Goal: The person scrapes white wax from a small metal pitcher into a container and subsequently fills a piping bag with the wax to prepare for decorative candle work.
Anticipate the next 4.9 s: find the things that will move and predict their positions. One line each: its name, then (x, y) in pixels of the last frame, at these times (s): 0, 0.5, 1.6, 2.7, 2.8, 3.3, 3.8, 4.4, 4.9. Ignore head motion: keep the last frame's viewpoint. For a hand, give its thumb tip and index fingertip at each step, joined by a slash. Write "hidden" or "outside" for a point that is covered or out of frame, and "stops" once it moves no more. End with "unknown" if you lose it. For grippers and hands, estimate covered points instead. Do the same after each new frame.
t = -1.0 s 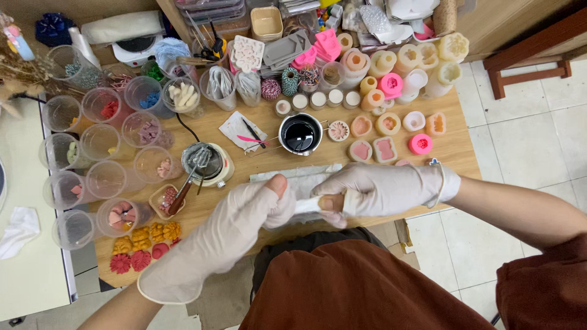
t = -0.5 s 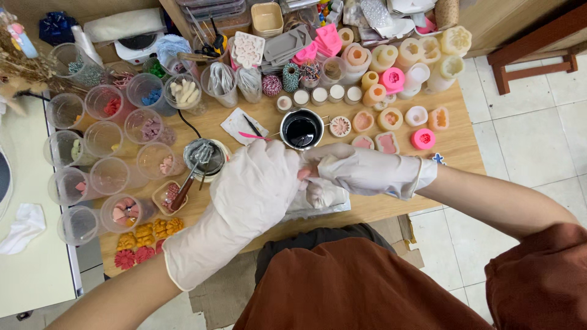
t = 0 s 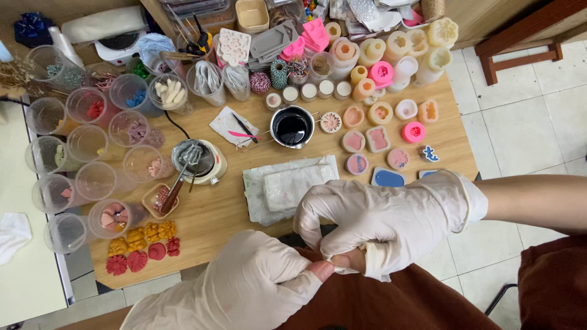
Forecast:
white piping bag filled with wax: (340, 269) (334, 262) (318, 133) (305, 148) (297, 167) (320, 220) (327, 243) (328, 242) (328, 211)
left hand: (326, 272)/(288, 289) (302, 276)/(262, 295) (314, 80)/(323, 78) (123, 165)/(147, 188) (160, 195)/(190, 186) (329, 226)/(289, 193) (322, 253)/(291, 267) (309, 258)/(294, 267) (304, 199)/(289, 204)
right hand: (341, 246)/(341, 252) (362, 263)/(369, 261) (338, 110)/(303, 113) (310, 171)/(314, 177) (313, 176)/(314, 182) (305, 227)/(312, 209) (340, 259)/(332, 247) (347, 241)/(357, 228) (344, 216)/(321, 211)

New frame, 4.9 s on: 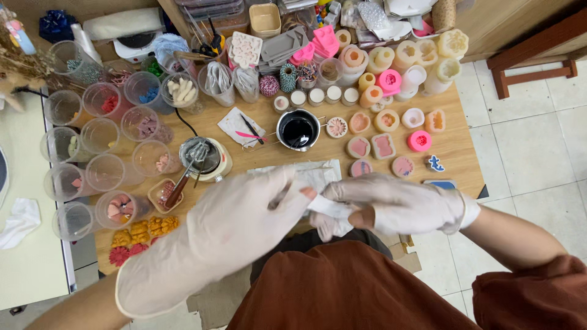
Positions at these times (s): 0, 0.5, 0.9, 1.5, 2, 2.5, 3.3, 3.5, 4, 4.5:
white piping bag filled with wax: (330, 209) (325, 219) (321, 227) (319, 166) (317, 150) (291, 162) (336, 141) (337, 138) (346, 141) (369, 148)
left hand: (307, 196)/(291, 200) (317, 223)/(292, 246) (294, 231)/(272, 258) (298, 155)/(287, 146) (309, 48)/(315, 79) (249, 113)/(256, 136) (354, 68)/(335, 106) (350, 44)/(350, 65) (366, 49)/(347, 72) (412, 64)/(399, 76)
right hand: (345, 215)/(323, 209) (325, 230)/(334, 234) (339, 220)/(356, 222) (328, 187)/(311, 162) (324, 113)/(295, 123) (309, 169)/(325, 186) (373, 124)/(311, 136) (360, 111)/(334, 134) (352, 169)/(354, 193) (348, 157)/(329, 178)

